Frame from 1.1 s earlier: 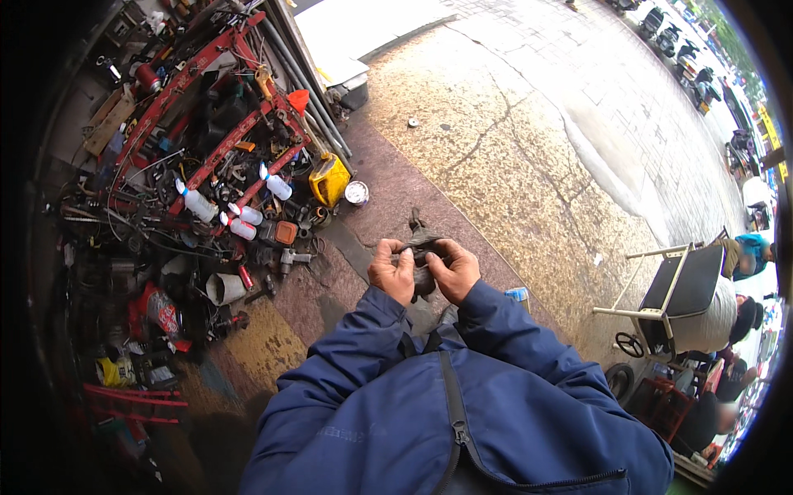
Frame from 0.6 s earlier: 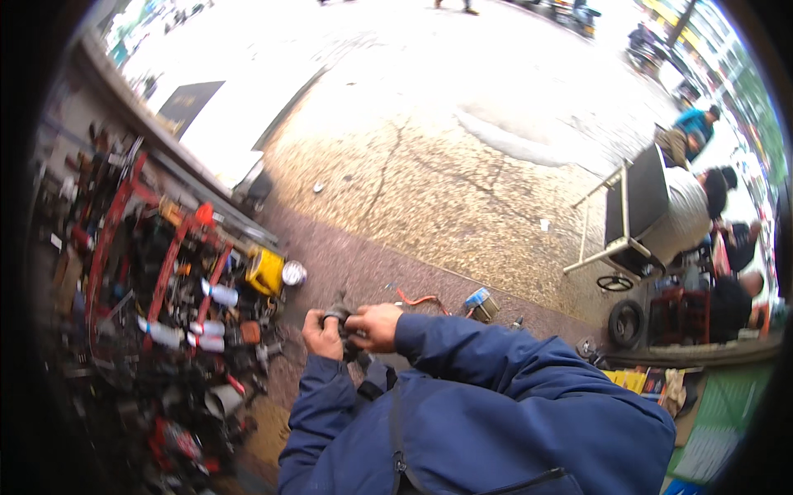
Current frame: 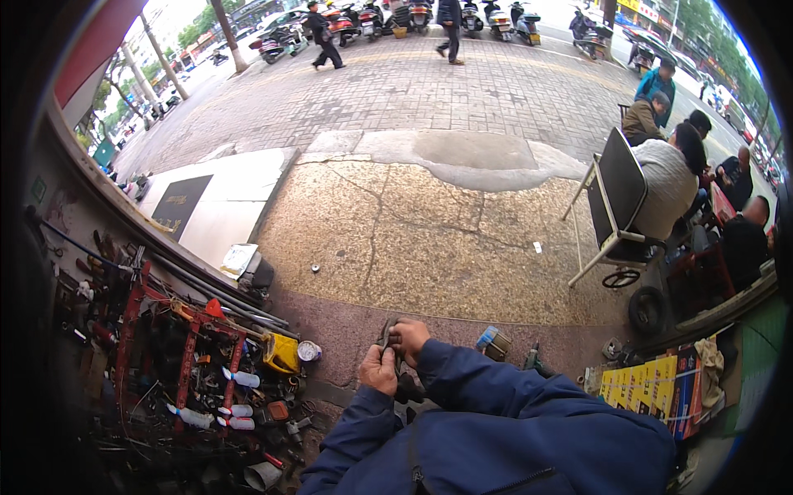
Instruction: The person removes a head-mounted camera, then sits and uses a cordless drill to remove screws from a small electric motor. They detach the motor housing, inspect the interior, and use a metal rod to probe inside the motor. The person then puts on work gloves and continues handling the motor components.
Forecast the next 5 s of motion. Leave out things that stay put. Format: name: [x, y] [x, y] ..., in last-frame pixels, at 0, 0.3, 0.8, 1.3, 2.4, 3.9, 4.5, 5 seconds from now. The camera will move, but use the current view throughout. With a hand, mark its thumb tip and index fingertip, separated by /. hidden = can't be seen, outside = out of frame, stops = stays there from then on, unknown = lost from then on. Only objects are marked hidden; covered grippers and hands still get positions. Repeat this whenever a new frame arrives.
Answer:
dark work glove with grey cuff: [389, 334] [371, 342] [379, 321] [376, 338] [374, 327] [384, 325] [370, 332] [337, 346]
dark work glove: [406, 387] [413, 383] [426, 374] hidden [395, 381] [406, 361] [405, 392] [383, 388]
left hand: [388, 349]/[390, 355] [398, 343]/[394, 347] [416, 349]/[410, 350] [389, 348]/[384, 349] [380, 352]/[374, 352] [407, 354]/[408, 343] [397, 354]/[398, 348] [399, 365]/[385, 334]
right hand: [390, 327]/[387, 332] [378, 345]/[377, 345] [376, 349]/[352, 330] [378, 363]/[371, 356] [365, 341]/[361, 332] [365, 310]/[350, 336] [350, 312]/[332, 313] [327, 301]/[291, 314]

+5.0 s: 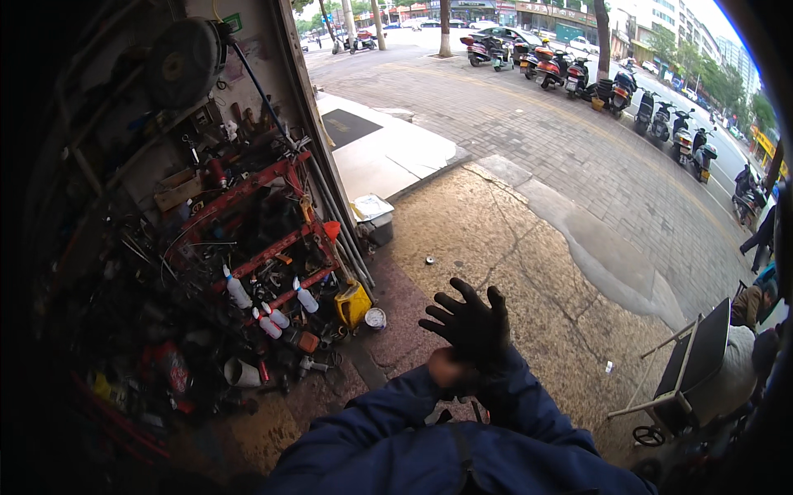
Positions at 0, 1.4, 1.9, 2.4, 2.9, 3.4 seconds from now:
dark work glove with grey cuff: [473, 328] [478, 368] [529, 398] [527, 396] [525, 395] [498, 360]
dark work glove: [465, 385] [467, 393] [514, 411] [512, 411] [509, 411] [474, 376]
left hand: [491, 376]/[500, 344] [439, 314]/[439, 305] unknown
right hand: [493, 289]/[457, 280] [456, 362]/[452, 353] [515, 385]/[512, 383] [512, 383]/[509, 384] [511, 381]/[508, 384] [480, 353]/[472, 353]

